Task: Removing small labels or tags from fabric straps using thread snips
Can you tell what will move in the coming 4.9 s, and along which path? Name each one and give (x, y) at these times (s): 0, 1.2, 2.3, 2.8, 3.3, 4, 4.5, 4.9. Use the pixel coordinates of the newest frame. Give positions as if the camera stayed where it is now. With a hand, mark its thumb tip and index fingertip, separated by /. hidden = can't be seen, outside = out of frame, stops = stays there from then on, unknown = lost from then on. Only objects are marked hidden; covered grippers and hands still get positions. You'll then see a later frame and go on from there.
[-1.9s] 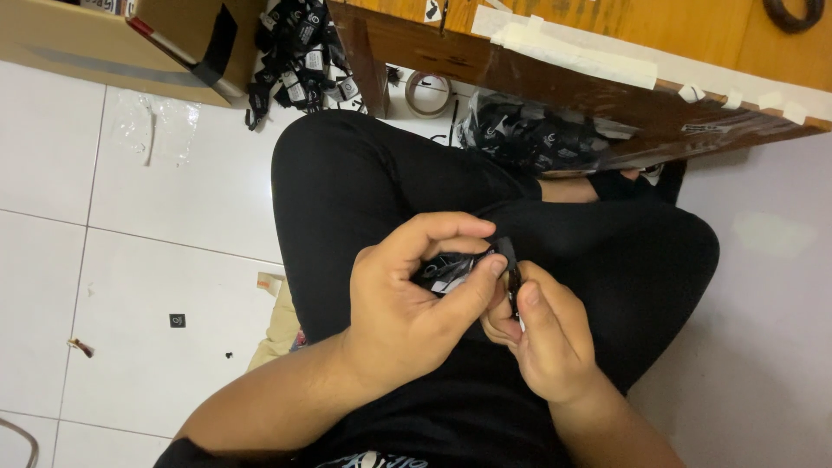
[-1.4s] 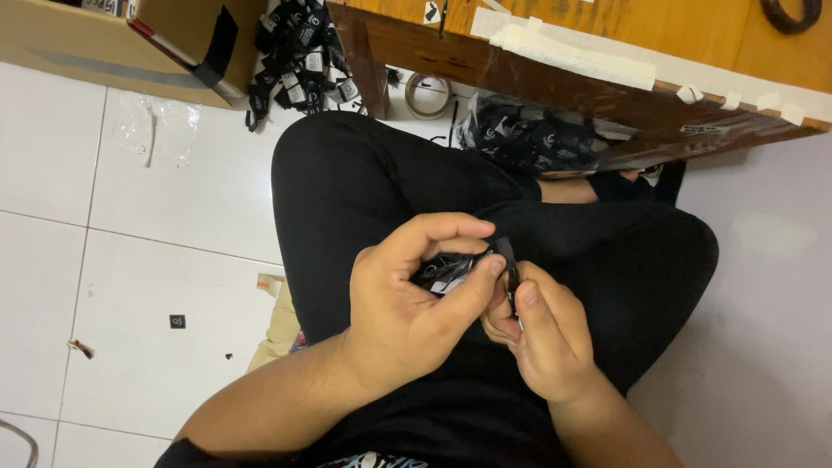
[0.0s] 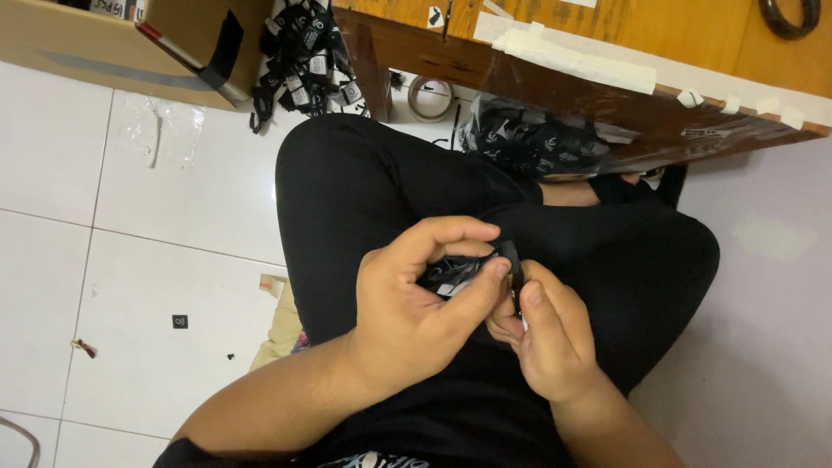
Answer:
black fabric strap with labels: (465, 270) (466, 275) (469, 279) (470, 281) (471, 281) (468, 274) (463, 298) (479, 282)
small black thread snips: (517, 294) (520, 294) (519, 295) (520, 295) (523, 295) (551, 271) (559, 291) (572, 292)
left hand: (496, 269)/(488, 232) (500, 273)/(488, 232) (504, 278)/(493, 234) (506, 280)/(494, 236) (510, 283)/(502, 239) (479, 293)/(504, 259) (475, 319)/(519, 302) (502, 299)/(519, 260)
right hand: (530, 286)/(497, 310) (531, 283)/(504, 314) (530, 283)/(499, 307) (529, 282)/(504, 310) (532, 282)/(504, 310) (538, 286)/(512, 265) (517, 301)/(514, 294) (526, 300)/(528, 289)

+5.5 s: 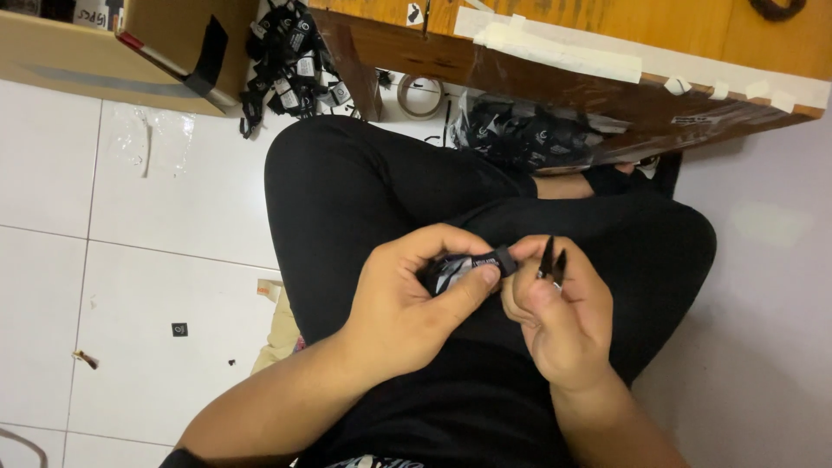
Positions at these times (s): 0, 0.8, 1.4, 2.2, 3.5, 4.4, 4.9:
black fabric strap with labels: (465, 269) (443, 266) (442, 269) stops
small black thread snips: (551, 268) (505, 293) (497, 294) stops
left hand: (486, 279)/(489, 268) (472, 268)/(468, 251) (475, 271)/(458, 237) stops
right hand: (534, 283)/(512, 250) (520, 284)/(480, 304) (508, 284)/(478, 312) (504, 287)/(475, 308) stops

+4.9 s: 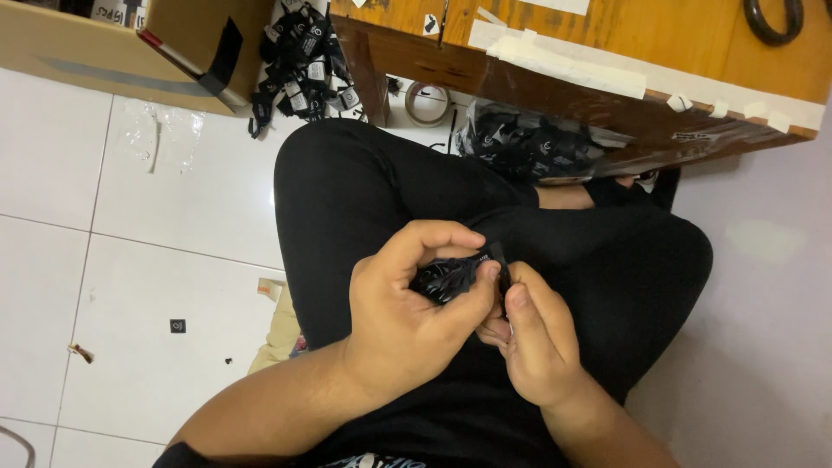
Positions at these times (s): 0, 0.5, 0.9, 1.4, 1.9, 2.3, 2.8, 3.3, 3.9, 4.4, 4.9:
left hand: (490, 275)/(473, 240) (488, 275)/(471, 240) (490, 277)/(473, 238) (492, 276)/(474, 238) (495, 279)/(476, 236) (494, 280)/(476, 234) (495, 279)/(485, 240) (495, 284)/(493, 257) (498, 282)/(498, 256) (492, 280)/(492, 250) (496, 280)/(491, 246)

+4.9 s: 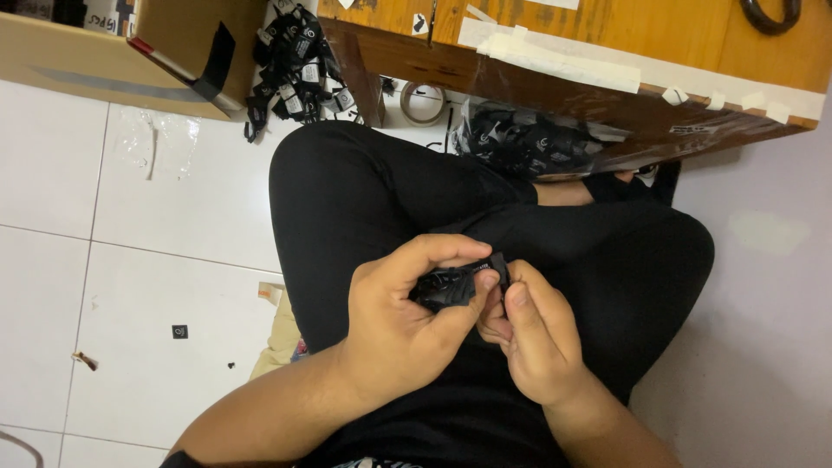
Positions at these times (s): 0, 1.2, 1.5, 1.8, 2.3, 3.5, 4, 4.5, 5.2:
small black thread snips: (504, 295) (506, 296) (507, 296) (504, 296) (503, 296) (506, 292) (505, 289) (520, 280) (549, 296)
left hand: (489, 282)/(482, 247) (487, 285)/(480, 247) (485, 289)/(479, 251) (487, 291)/(481, 250) (487, 291)/(481, 250) (486, 287)/(484, 247) (488, 287)/(483, 243) (483, 282)/(475, 245) (491, 299)/(492, 245)
right hand: (512, 289)/(493, 313) (515, 287)/(492, 311) (514, 287)/(493, 312) (512, 286)/(496, 314) (512, 287)/(497, 314) (513, 284)/(500, 315) (512, 286)/(504, 314) (533, 272)/(499, 298) (512, 301)/(489, 266)

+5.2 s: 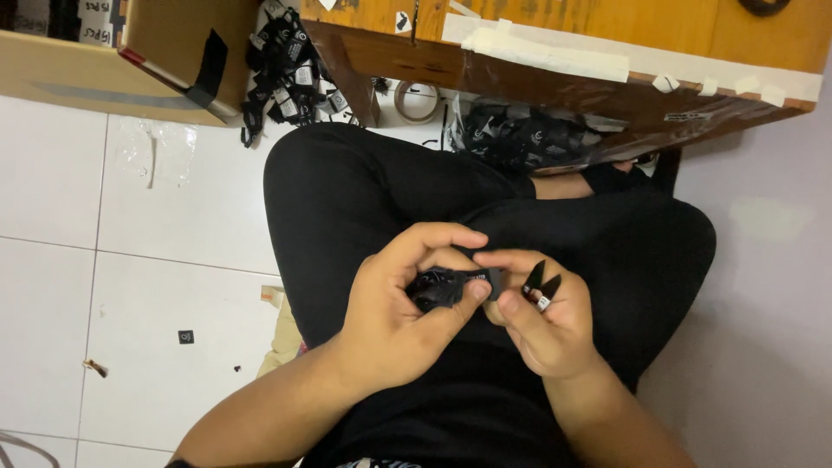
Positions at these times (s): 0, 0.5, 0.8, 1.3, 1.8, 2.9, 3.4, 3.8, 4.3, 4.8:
black fabric strap with labels: (451, 286) (448, 285) (447, 269) (460, 257) (471, 264) (678, 168) (667, 185) (598, 181) hidden hidden
small black thread snips: (539, 290) (559, 284) (561, 285) (523, 268) (521, 259) (727, 220) (712, 223) (692, 237) (612, 332) (613, 352)
left hand: (479, 294)/(477, 240) (478, 293)/(476, 237) (476, 292)/(471, 232) (460, 277)/(454, 216) (481, 275)/(484, 237) (453, 445)/(437, 433) (392, 450)/(400, 432) outside (519, 124)/(525, 96) (518, 83)/(521, 59)
right hand: (503, 296)/(479, 262) (526, 286)/(512, 286) (549, 285)/(528, 318) (480, 315)/(486, 233) (463, 267)/(478, 241) (675, 192)/(687, 178) (692, 200)/(696, 183) (668, 213)/(694, 179) (636, 315)/(603, 326) (599, 326)/(570, 321)

